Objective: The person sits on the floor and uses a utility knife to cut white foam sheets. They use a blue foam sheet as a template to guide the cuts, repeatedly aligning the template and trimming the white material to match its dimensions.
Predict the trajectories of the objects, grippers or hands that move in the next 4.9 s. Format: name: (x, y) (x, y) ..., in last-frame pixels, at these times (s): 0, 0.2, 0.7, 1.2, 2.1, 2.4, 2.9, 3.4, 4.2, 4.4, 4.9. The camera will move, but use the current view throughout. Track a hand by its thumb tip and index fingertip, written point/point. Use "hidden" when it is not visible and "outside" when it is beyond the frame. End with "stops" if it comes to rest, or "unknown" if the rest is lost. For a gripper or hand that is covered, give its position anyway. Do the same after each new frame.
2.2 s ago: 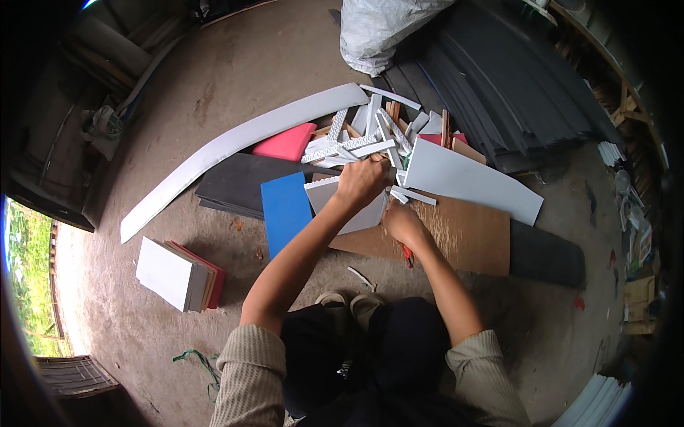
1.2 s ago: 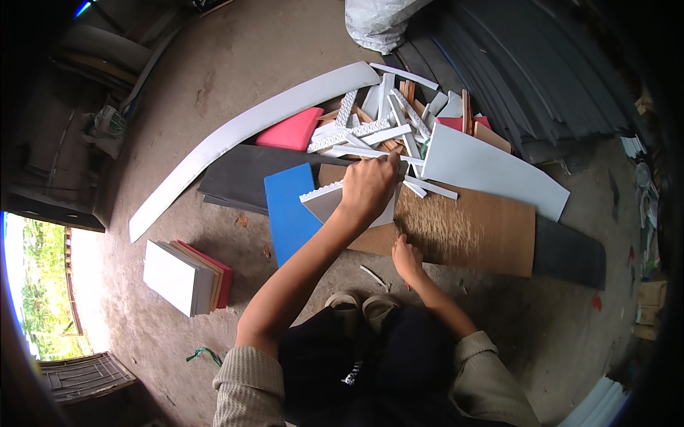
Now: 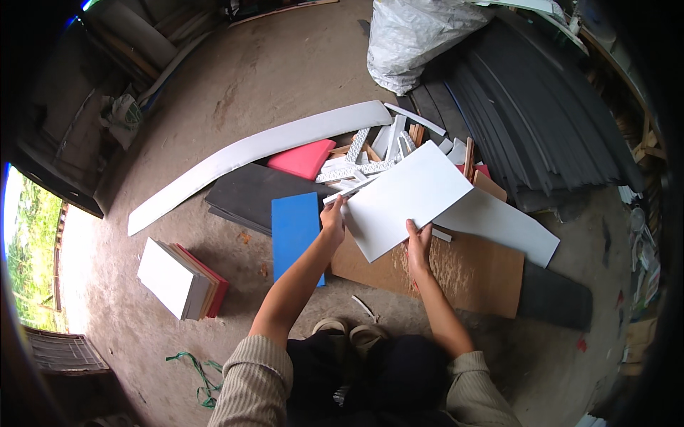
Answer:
white rectangular foam sheet: (406, 200) (417, 192) (207, 234) (165, 285) (165, 277) stops
red utility knife: (411, 272) (411, 272) (411, 272) (413, 265) (414, 253) (414, 257) (495, 289) (528, 289) (404, 237) stops
long white foam sheet: (498, 223) (498, 223) (498, 223) (498, 223) (498, 223) (498, 223) (487, 216) (466, 223) (429, 261) stops
blue foam template: (296, 235) (296, 235) (296, 235) (296, 235) (296, 235) (296, 235) (296, 235) (296, 235) (296, 235) (295, 240) (275, 219)
thin white foam strip: (351, 190) (353, 203) (365, 202) stops
left hand: (340, 193)/(341, 198) (352, 191)/(350, 198) (218, 268)/(198, 260) (202, 307)/(171, 308) (345, 286)/(342, 267) (360, 249)/(358, 235) (439, 194)/(430, 182) (390, 193)/(391, 190) (302, 256)/(286, 250) (290, 268)/(261, 274) (243, 247)/(236, 246)
right hand: (408, 220)/(421, 214) (424, 215)/(436, 203) (268, 252)/(268, 239) (196, 271)/(197, 263) (416, 272)/(425, 257) (418, 273)/(426, 259) (483, 297)/(491, 292) (519, 287)/(527, 284) (401, 250)/(406, 243) (399, 248)/(405, 241) (402, 246)/(410, 239)

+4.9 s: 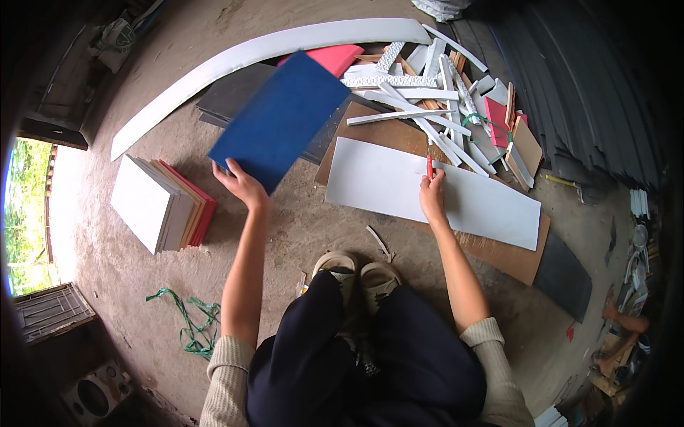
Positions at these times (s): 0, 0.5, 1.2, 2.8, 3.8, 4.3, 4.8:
red utility knife: (430, 165) (498, 202) (493, 207) stops
blue foam template: (280, 122) (393, 184) (390, 181) stops
left hand: (235, 157)/(226, 156) (341, 151)/(335, 141) (334, 179)/(331, 164) (327, 177)/(327, 157) (327, 175)/(327, 149) (331, 203)/(333, 176) (331, 203)/(334, 171)
right hand: (430, 177)/(439, 171) (490, 212)/(505, 207) (446, 203)/(458, 192) (448, 199)/(452, 189) (446, 200)/(451, 188) (447, 200)/(451, 188) (459, 197)/(466, 187)

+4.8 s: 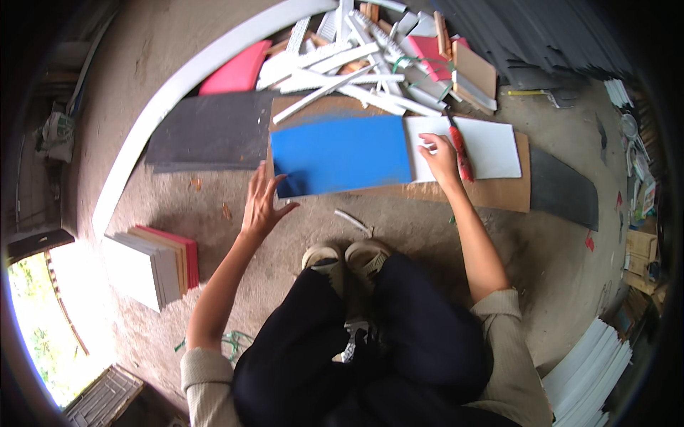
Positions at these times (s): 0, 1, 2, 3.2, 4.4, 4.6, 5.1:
red utility knife: (458, 147) (416, 138) (425, 233) (425, 229) (422, 167) stops
long white foam sheet: (454, 148) (454, 148) (454, 148) (454, 148) (454, 148) (454, 148) (401, 153)
blue foam template: (341, 154) (341, 154) (341, 154) (341, 154) (242, 90) stops
left hand: (292, 202)/(282, 172) (387, 190)/(391, 141) unknown
right hand: (421, 148)/(424, 135) (412, 147)/(415, 135) (413, 208)/(417, 202) (411, 189)/(413, 187) (420, 150)/(425, 147) stops

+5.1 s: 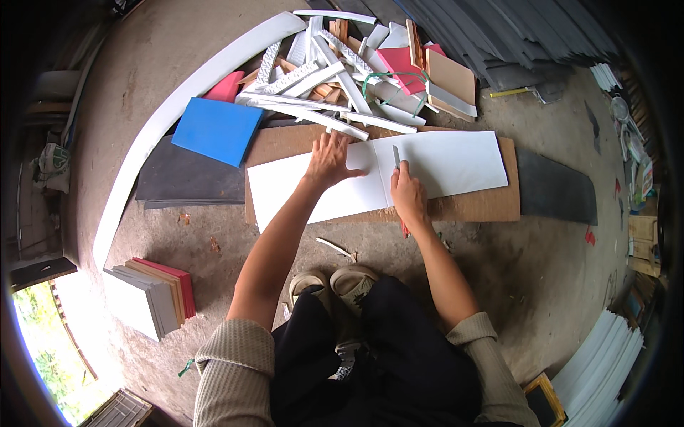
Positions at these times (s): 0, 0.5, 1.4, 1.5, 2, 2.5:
red utility knife: (400, 190) (414, 179) (403, 189) (403, 189) (408, 244) (409, 234)
left hand: (361, 175)/(347, 137) (368, 156)/(362, 133) (384, 170)/(374, 159) (384, 171)/(375, 159) (382, 175)/(378, 165) (385, 161)/(380, 143)
right hand: (396, 172)/(401, 169) (408, 175)/(414, 170) (392, 185)/(399, 185) (393, 187)/(401, 188) (385, 199)/(392, 201) (400, 212)/(406, 215)

